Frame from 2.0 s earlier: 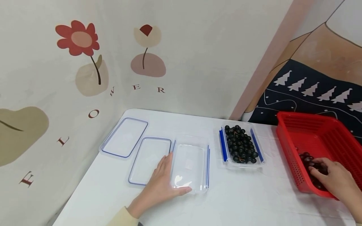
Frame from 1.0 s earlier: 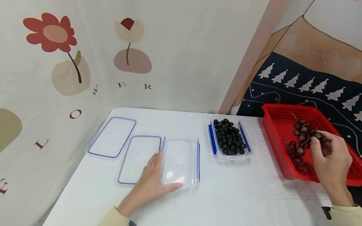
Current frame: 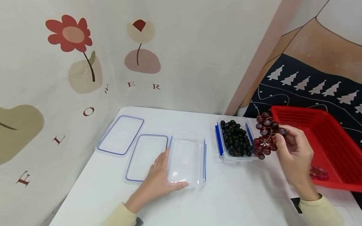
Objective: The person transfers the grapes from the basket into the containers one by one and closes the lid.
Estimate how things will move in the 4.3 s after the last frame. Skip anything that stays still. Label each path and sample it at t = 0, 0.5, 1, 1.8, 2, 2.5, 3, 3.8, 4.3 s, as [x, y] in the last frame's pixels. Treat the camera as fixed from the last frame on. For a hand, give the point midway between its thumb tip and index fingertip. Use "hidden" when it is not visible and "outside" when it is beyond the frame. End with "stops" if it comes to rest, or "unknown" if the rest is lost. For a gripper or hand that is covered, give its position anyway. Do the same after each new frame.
dark red grape bunch: [266, 135] [237, 138] [216, 145] [193, 162] [189, 165] [183, 170] [183, 170] [179, 171] [178, 169]
right hand: [276, 132] [245, 134] [220, 143] [188, 157] [183, 161] [177, 169] [172, 164] [167, 162] [171, 162]

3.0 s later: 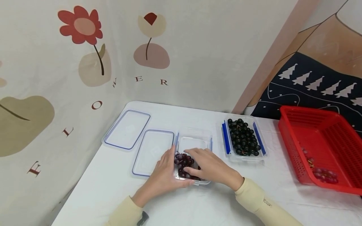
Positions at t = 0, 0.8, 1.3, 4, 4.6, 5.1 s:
long light red grape bunch: [309, 161] [309, 161] [309, 161] [307, 152] [310, 148] [312, 144]
right hand: [179, 161] [174, 158] [178, 159] [297, 146] unknown

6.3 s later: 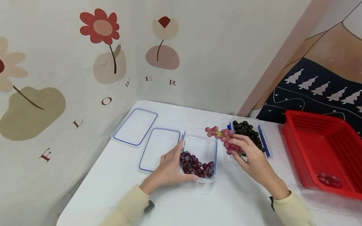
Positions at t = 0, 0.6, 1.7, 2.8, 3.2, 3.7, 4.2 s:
long light red grape bunch: [226, 138] [201, 144] [195, 150] [197, 152] stops
right hand: [225, 148] [199, 151] [194, 147] [218, 146] [251, 143] [272, 146] [302, 147]

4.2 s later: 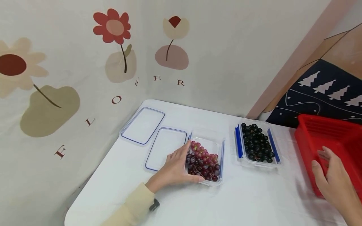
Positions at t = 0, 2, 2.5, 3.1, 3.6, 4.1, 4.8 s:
pink grape bunch with green stem: hidden hidden hidden [340, 170] [343, 161] [302, 146] [256, 141]

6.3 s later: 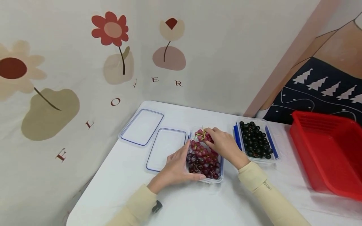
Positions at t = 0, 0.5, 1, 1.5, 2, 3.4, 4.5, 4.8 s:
clear lid with blue rim: [166, 150] [166, 150] [166, 150] [166, 150] [166, 150] [167, 150] [157, 158] [156, 157]
right hand: [200, 137] [200, 139] [202, 142] [204, 157] [208, 162] stops

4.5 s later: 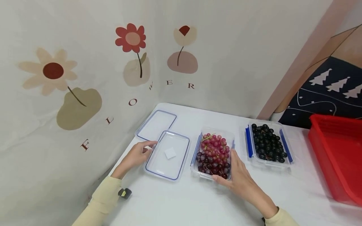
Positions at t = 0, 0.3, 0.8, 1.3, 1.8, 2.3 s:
clear lid with blue rim: [168, 155] [167, 154] [173, 148] [191, 146] [205, 148] [214, 149]
left hand: [149, 146] [147, 147] [151, 142] [169, 138] [183, 139] [191, 139]
right hand: [219, 161] [218, 162] [219, 163] [223, 159] [229, 152] [231, 147]

